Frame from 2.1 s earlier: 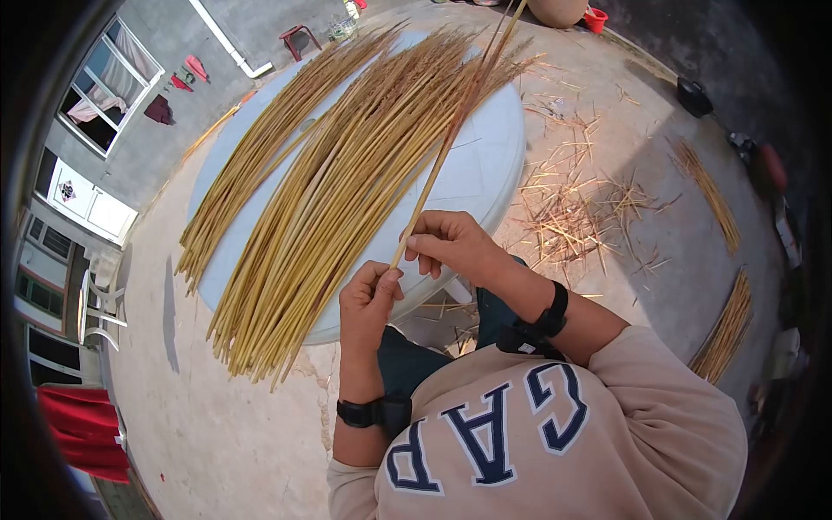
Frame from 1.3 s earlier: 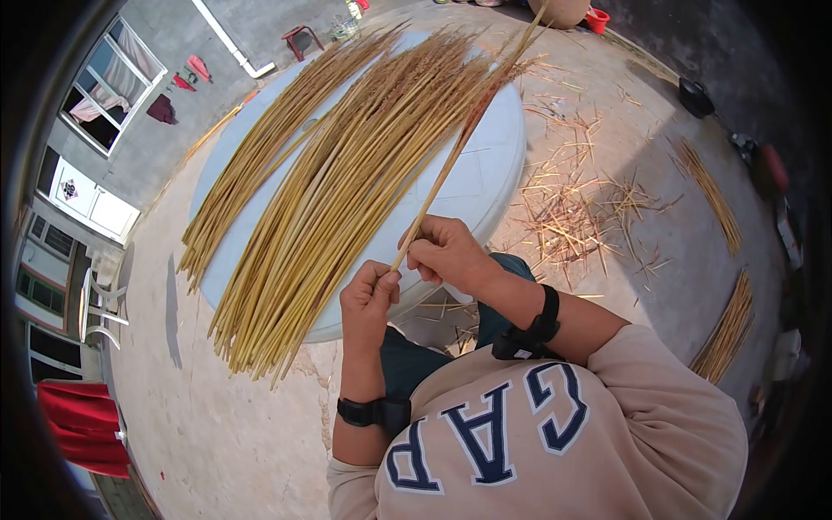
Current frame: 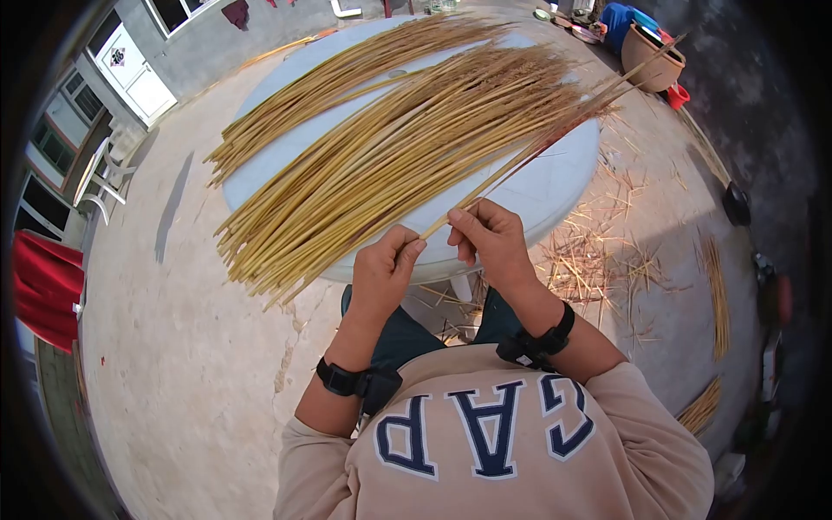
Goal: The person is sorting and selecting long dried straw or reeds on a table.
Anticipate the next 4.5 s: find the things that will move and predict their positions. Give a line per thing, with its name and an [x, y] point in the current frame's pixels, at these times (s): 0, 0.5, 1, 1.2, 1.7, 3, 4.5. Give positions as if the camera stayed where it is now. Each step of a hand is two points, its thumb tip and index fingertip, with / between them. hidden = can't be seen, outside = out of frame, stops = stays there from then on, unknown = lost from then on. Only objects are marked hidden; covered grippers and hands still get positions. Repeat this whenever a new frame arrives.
long dried reed stalk: [546, 140] [471, 129] [477, 134] [488, 131] [528, 153] [465, 116] [401, 122]
long reed sheath strip: hidden hidden hidden hidden hidden [413, 86] [584, 191]
left hand: [419, 244]/[415, 250] [385, 235]/[386, 241] [382, 246]/[387, 250] [383, 245]/[388, 253] [401, 253]/[402, 256] [389, 240]/[399, 252] [370, 249]/[383, 261]
right hand: [455, 212]/[460, 232] [531, 186]/[522, 194] [704, 182]/[698, 172] [687, 175]/[675, 164] [442, 228]/[436, 228] [532, 170]/[517, 171] [538, 173]/[523, 185]

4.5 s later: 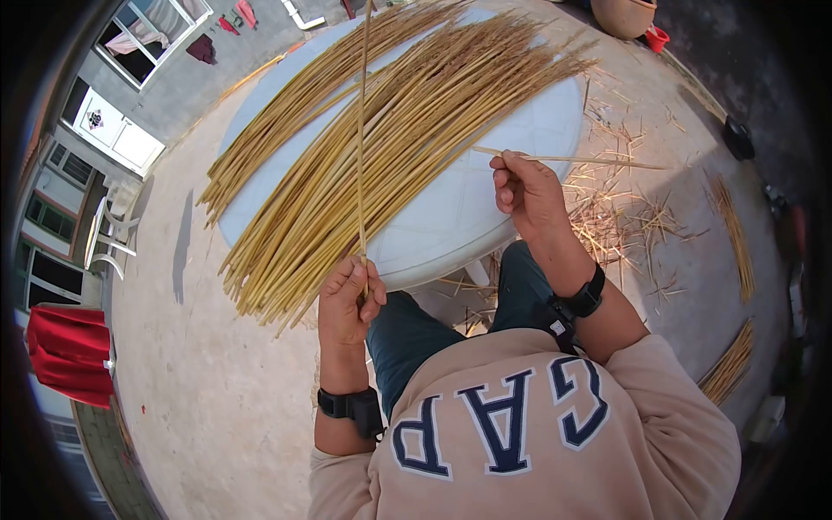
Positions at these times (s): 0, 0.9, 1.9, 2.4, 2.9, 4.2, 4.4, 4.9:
long dried reed stalk: [361, 130] [501, 138] [493, 116] [333, 134] hidden hidden hidden hidden
left hand: [358, 262]/[373, 271] [416, 279]/[423, 272] [414, 301]/[414, 273] [296, 273]/[299, 272] [248, 273]/[246, 273] [220, 211]/[216, 205] [227, 210]/[222, 206] [207, 205]/[206, 204]
right hand: [513, 150]/[500, 165] [450, 208]/[442, 220] [452, 205]/[443, 215] [469, 176]/[459, 177] [483, 164]/[480, 162] stops

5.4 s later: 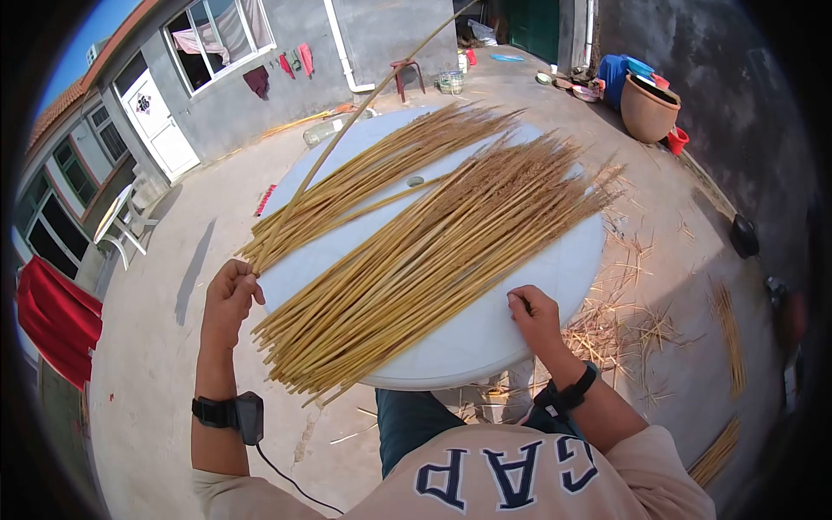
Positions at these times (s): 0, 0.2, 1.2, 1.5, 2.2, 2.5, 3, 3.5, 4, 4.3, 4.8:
long dried reed stalk: [341, 130] [500, 161] [442, 160] [442, 161] [438, 170] [431, 173] [435, 165] [422, 169] [572, 167] [524, 163] [443, 164]
thin tan reed sheath strip: hidden hidden hidden hidden hidden hidden hidden hidden [404, 199] [544, 314] [524, 335]
left hand: [254, 276]/[257, 277] [417, 299]/[421, 304] [476, 255]/[479, 248] [480, 262]/[486, 256] [477, 270]/[486, 263] [480, 269]/[489, 265] [500, 272]/[499, 271] [496, 275]/[498, 274] [447, 262]/[451, 264] [526, 331]/[529, 329] [501, 267]/[501, 268]
right hand: [513, 299]/[512, 299] [517, 298]/[515, 298] [494, 296]/[499, 295] [496, 300]/[501, 297] [494, 305]/[499, 306] [502, 301]/[497, 312] [507, 290]/[503, 295] [510, 288]/[502, 296] [547, 269]/[536, 278] [537, 273]/[525, 283] [513, 286]/[504, 297]

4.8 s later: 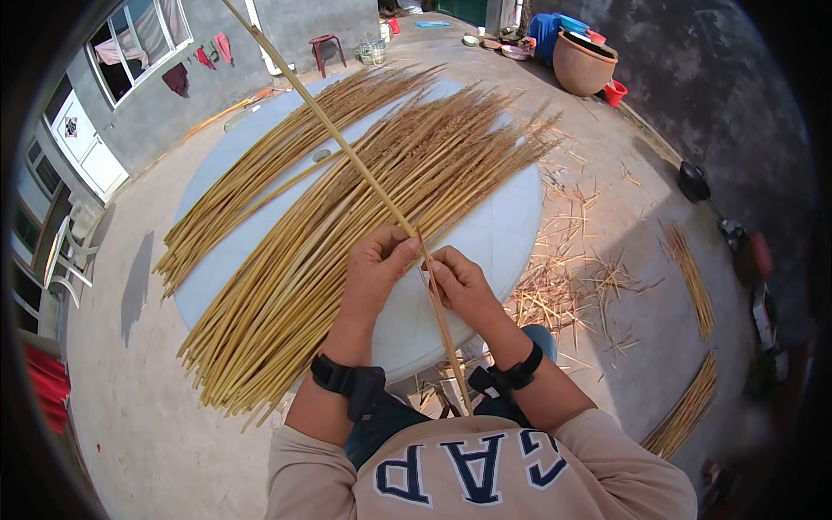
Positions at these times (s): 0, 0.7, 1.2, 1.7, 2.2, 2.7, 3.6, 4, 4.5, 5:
long dried reed stalk: [330, 127] [321, 136] [324, 137] [422, 125] [297, 146] [294, 145] [536, 130] [476, 114] [314, 146] [317, 141]
left hand: [415, 241]/[416, 242] [410, 249]/[418, 235] [408, 249]/[415, 237] [426, 263]/[431, 263] [399, 231]/[402, 232] [390, 236]/[400, 238] [354, 231]/[366, 232] [433, 273]/[436, 269] [403, 237]/[405, 234] [400, 237]/[412, 234]
right hand: [434, 261]/[426, 274] [430, 265]/[430, 273] [435, 262]/[428, 279] [459, 247]/[447, 262] [428, 268]/[430, 275] [431, 266]/[430, 278] [495, 234]/[478, 247] [470, 242]/[454, 259] [424, 275]/[417, 285] [432, 271]/[430, 285]

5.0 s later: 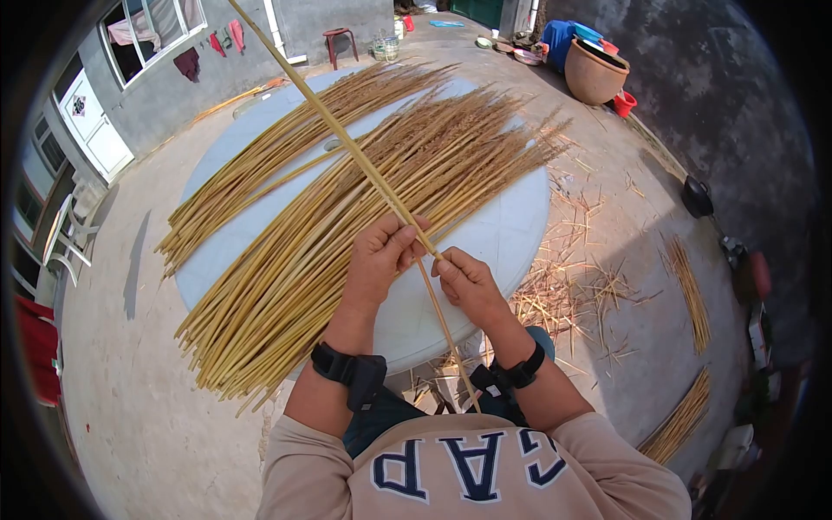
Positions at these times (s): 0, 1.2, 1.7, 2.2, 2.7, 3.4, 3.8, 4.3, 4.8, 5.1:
long dried reed stalk: [335, 127] [504, 114] [322, 132] [326, 129] [400, 122] hidden hidden hidden hidden hidden
split reed sheath strip: hidden hidden hidden [311, 134] [282, 162] [449, 164] [484, 189] [484, 189] [495, 161] [493, 169]
left hand: [412, 227]/[423, 225] [462, 322]/[469, 320] [406, 218]/[408, 221] [402, 220]/[406, 230] [420, 230]/[418, 239] [408, 220]/[410, 230] [405, 223]/[401, 219] [429, 243]/[419, 228] stops
right hand: [440, 262]/[437, 276] [485, 234]/[469, 246] [434, 263]/[433, 277] [433, 263]/[432, 277] [464, 242]/[453, 261] [436, 260]/[432, 271] [441, 259]/[443, 261] [551, 129]/[531, 150] [537, 119]/[547, 111] [552, 125]/[569, 111]

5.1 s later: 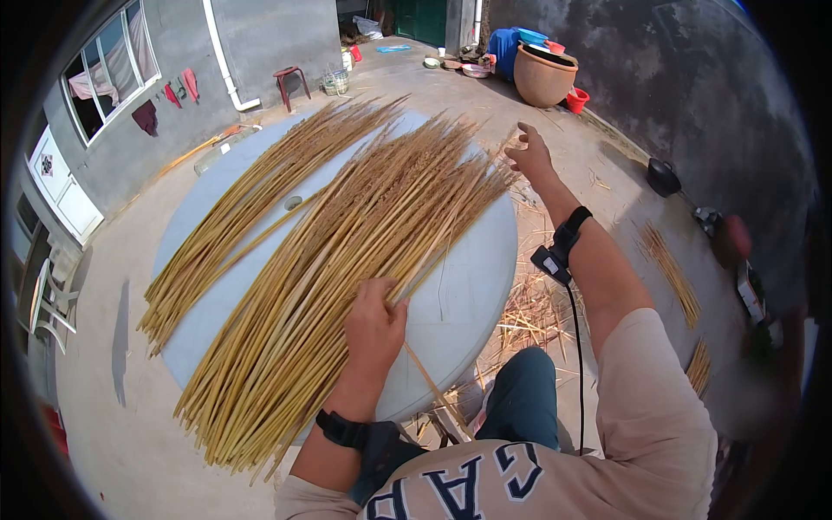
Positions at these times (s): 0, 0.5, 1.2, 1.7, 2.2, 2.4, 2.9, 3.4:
long dried reed stalk: hidden [471, 220] [496, 236] [480, 230] hidden hidden hidden hidden
thin tan reed sheath strip: [435, 387] [435, 387] [435, 387] [435, 387] [509, 350] [519, 293] hidden hidden
split reed sheath strip: [455, 214] [477, 199] [506, 178] hidden hidden hidden hidden hidden
left hand: [404, 302]/[393, 285] [406, 302]/[390, 275] [403, 317]/[406, 293] [383, 304]/[407, 285] [428, 331]/[460, 315] [465, 334]/[471, 299] [464, 341]/[477, 306] [469, 348]/[476, 314]
right hand: [510, 149]/[525, 131] [452, 277]/[461, 247] [515, 251]/[514, 237] [496, 354]/[488, 351] [520, 344]/[495, 347] [560, 306]/[546, 307] [609, 249]/[603, 255] [588, 222]/[585, 226]

